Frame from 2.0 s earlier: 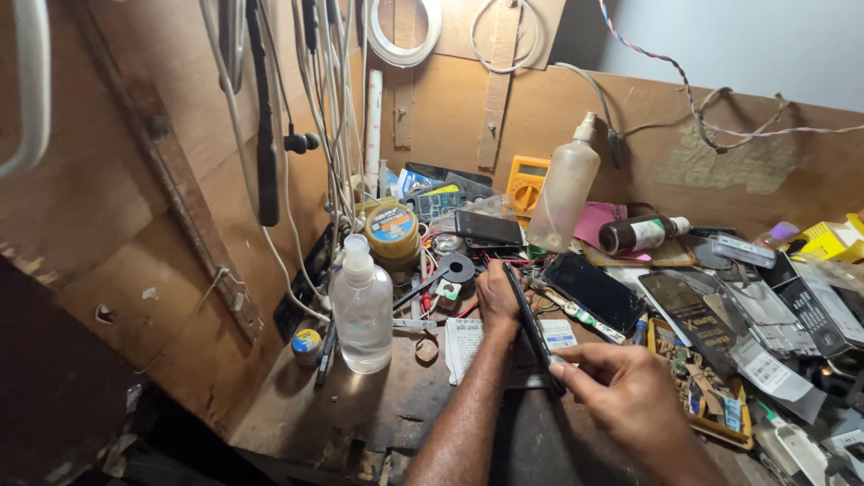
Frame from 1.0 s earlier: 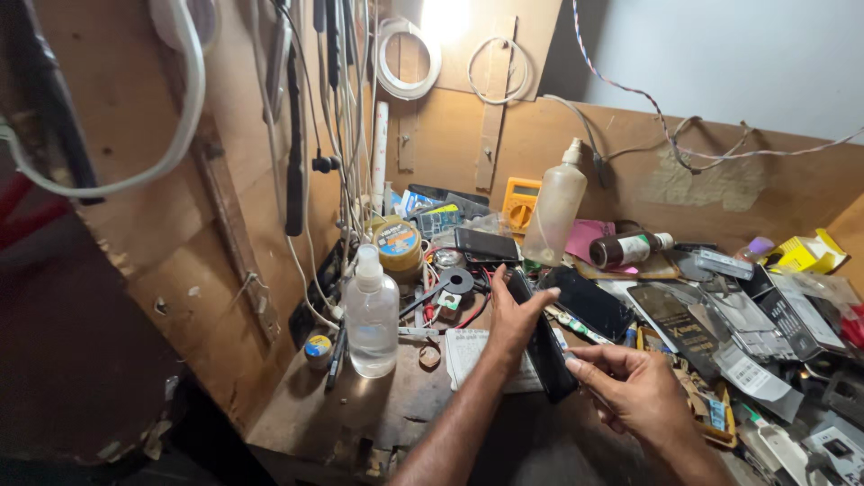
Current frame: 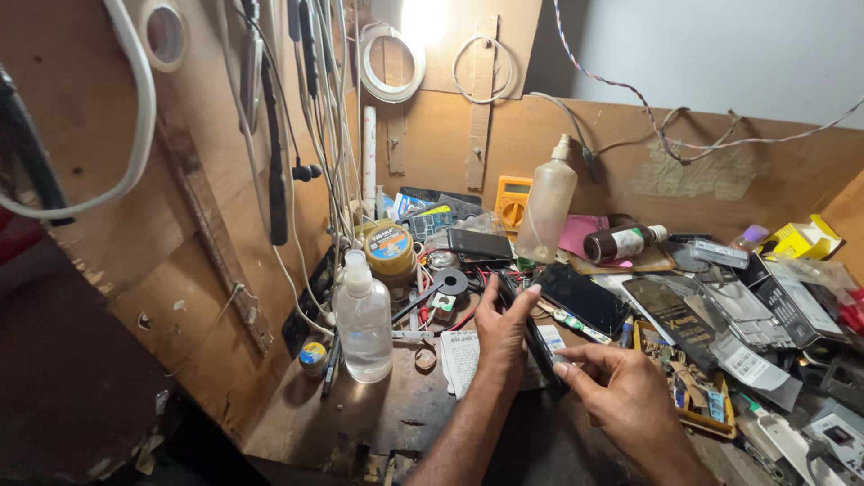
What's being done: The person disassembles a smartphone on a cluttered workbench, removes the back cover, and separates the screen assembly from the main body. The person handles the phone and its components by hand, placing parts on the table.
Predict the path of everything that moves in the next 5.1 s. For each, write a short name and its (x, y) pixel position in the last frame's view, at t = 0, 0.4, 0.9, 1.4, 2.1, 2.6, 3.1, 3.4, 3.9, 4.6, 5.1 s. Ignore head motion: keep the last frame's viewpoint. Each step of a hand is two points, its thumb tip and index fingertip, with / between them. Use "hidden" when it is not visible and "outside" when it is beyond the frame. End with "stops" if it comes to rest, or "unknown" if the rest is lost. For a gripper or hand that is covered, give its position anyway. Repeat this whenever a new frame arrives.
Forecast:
black smartphone: (532, 333) (534, 325) (525, 316) (552, 315) (519, 306) (515, 317) stops
thin metal pry blade: (558, 359) (570, 356) (599, 364) (627, 372) (596, 356) (574, 344) (579, 347) (580, 347) (578, 354) (574, 360) (573, 361)
left hand: (534, 290)/(500, 272) (531, 277)/(507, 255) (507, 265)/(497, 258) (528, 278)/(531, 278) (519, 272)/(527, 267) (516, 292)/(513, 283) (517, 293)/(509, 278) (521, 291)/(512, 274) (515, 292)/(517, 281) (512, 287)/(516, 286) (508, 284)/(519, 289)
right hand: (558, 367)/(563, 357) (569, 363)/(571, 346) (601, 361)/(590, 378) (594, 340)/(592, 340) (612, 338)/(580, 343) (575, 349)/(577, 336) (583, 349)/(589, 347) (587, 353)/(590, 349) (579, 362)/(583, 358) (569, 366)/(578, 358) (570, 365)/(579, 354)

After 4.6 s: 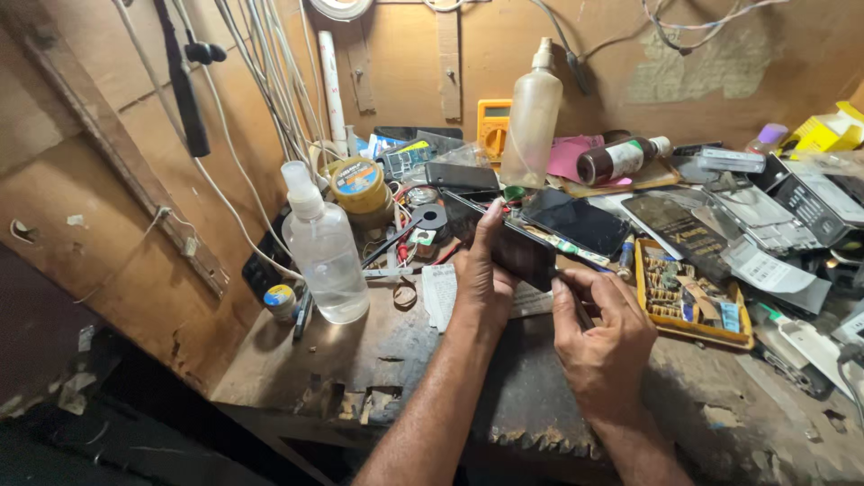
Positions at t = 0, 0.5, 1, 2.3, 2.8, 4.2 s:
black smartphone: (502, 244) (504, 244) (509, 244) (511, 247) (514, 250) (521, 252)
thin metal pry blade: (563, 277) (562, 278) (564, 277) (568, 269) (580, 271) (583, 288)
left hand: (493, 210)/(501, 214) (489, 208)/(504, 216) (493, 212)/(508, 216) (500, 215)/(513, 216) (514, 220)/(500, 210) (527, 225)/(513, 221)
right hand: (558, 284)/(568, 274) (559, 283)/(568, 270) (560, 282)/(569, 269) (565, 278)/(573, 274) (575, 272)/(584, 277) (589, 294)/(591, 290)

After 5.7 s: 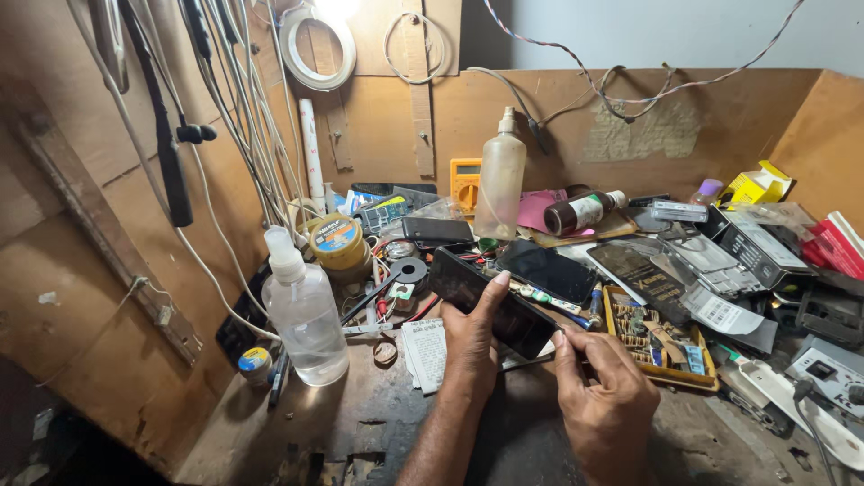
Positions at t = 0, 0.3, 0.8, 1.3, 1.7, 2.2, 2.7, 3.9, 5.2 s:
black smartphone: (497, 305) (499, 305) (496, 301) (495, 300) (484, 293) stops
thin metal pry blade: (564, 333) (568, 335) (569, 331) (566, 330) (563, 323) (552, 325) (548, 324) (632, 335) (544, 327)
left hand: (501, 279)/(482, 275) (507, 282)/(475, 272) (511, 281)/(477, 269) (509, 276)/(475, 267) (496, 272)/(474, 260) (497, 271)/(474, 263) (498, 274)/(472, 266) (486, 274)/(469, 263) (499, 275)/(483, 268)
right hand: (558, 337)/(567, 332) (562, 336)/(570, 333) (566, 336)/(570, 330) (565, 338)/(570, 329) (567, 330)/(565, 322) (554, 332)/(553, 323) (551, 335)/(555, 317) (624, 302)/(621, 300) (551, 331)/(551, 318)

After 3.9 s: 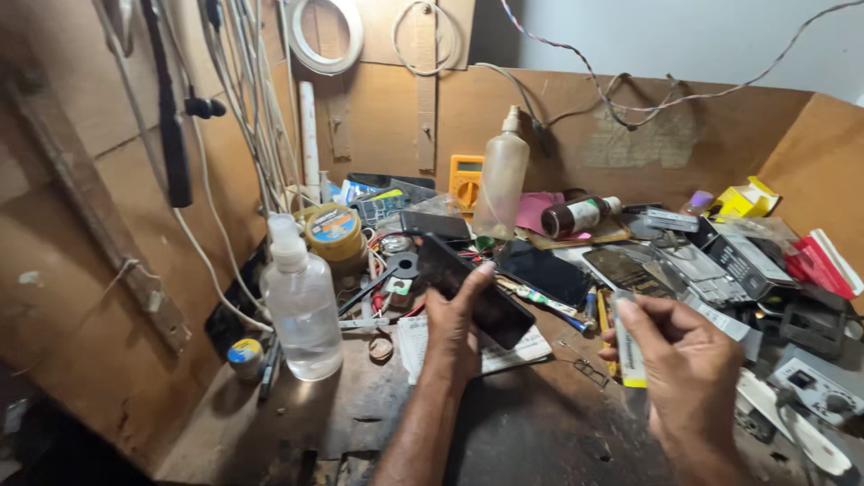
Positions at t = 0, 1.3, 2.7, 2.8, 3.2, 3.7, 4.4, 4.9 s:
black smartphone: (478, 293) (484, 297) (481, 295) (476, 291) (472, 292) (474, 292) (476, 293) (505, 306)
thin metal pry blade: (629, 340) (543, 328) (581, 321) (573, 317) (531, 309) (533, 313) (545, 317) (535, 294)
folded newspaper piece: (474, 344) (474, 344) (474, 344) (474, 344) (474, 344) (474, 344) (474, 344) (451, 352)
left hand: (486, 273)/(467, 261) (500, 274)/(482, 267) (481, 267)/(480, 261) (468, 263)/(475, 258) (466, 264)/(469, 260) (472, 266)/(466, 263) (492, 272)/(451, 260) (524, 283)/(489, 272)
right hand: (622, 307)/(619, 305) (550, 333)/(549, 320) (588, 333)/(587, 321) (578, 326)/(576, 314) (533, 320)/(536, 307) (535, 327)/(539, 317) (544, 321)/(547, 320) (544, 303)/(550, 304)

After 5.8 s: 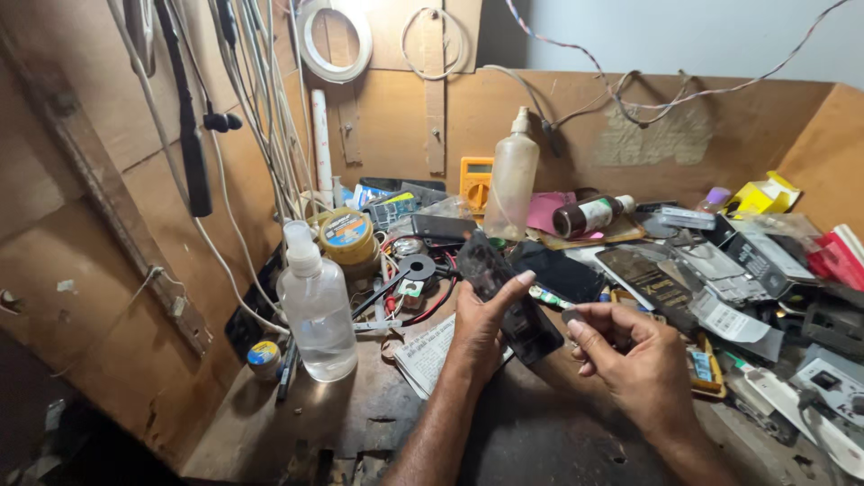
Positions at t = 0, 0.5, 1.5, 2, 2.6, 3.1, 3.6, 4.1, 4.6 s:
thin metal pry blade: (572, 317) (575, 328) (562, 314) (566, 317) (556, 320) (555, 317) (553, 313) (552, 315) (572, 317)
left hand: (528, 277)/(514, 264) (529, 277)/(515, 260) (528, 276)/(490, 264) (527, 277)/(489, 269) (484, 260)/(485, 252) (469, 256)/(458, 263) stops
right hand: (576, 325)/(570, 313) (578, 334)/(577, 315) (567, 346)/(564, 316) (570, 322)/(568, 311) (564, 339)/(560, 317) (567, 340)/(559, 319) (562, 326)/(560, 311) (567, 345)/(560, 316) (583, 329)/(581, 312)

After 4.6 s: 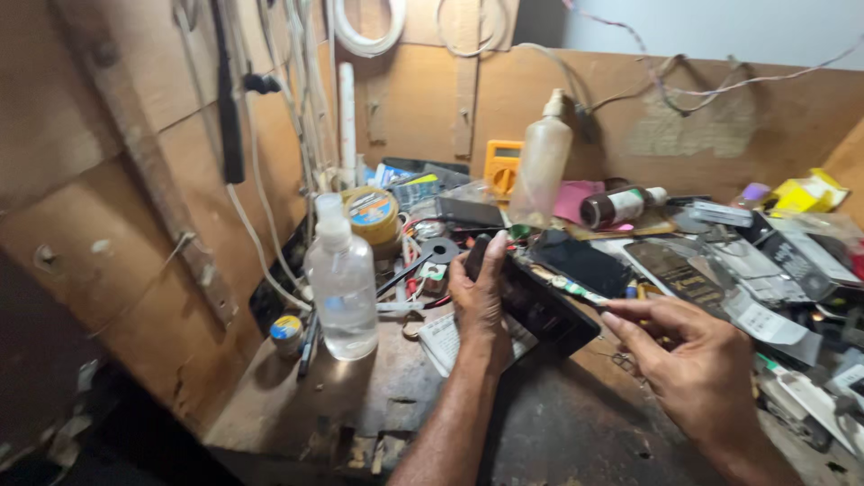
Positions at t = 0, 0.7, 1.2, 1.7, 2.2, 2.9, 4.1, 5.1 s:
black smartphone: (532, 297) (537, 299) (536, 297) (533, 297) (535, 299) (531, 301) (534, 304) (569, 299)
thin metal pry blade: (601, 308) (565, 289) (569, 290) (560, 286) (562, 282) (617, 315) hidden hidden
left hand: (498, 242)/(486, 250) (503, 242)/(493, 249) (508, 242)/(498, 249) (508, 243)/(497, 252) (507, 243)/(496, 252) (493, 243)/(488, 246) (499, 241)/(502, 244) (577, 277)/(545, 251)
right hand: (613, 321)/(610, 304) (574, 302)/(573, 284) (576, 310)/(575, 291) (567, 314)/(567, 290) (568, 296)/(568, 283) (625, 327)/(627, 314) (599, 353)/(596, 324) (620, 348)/(633, 293)

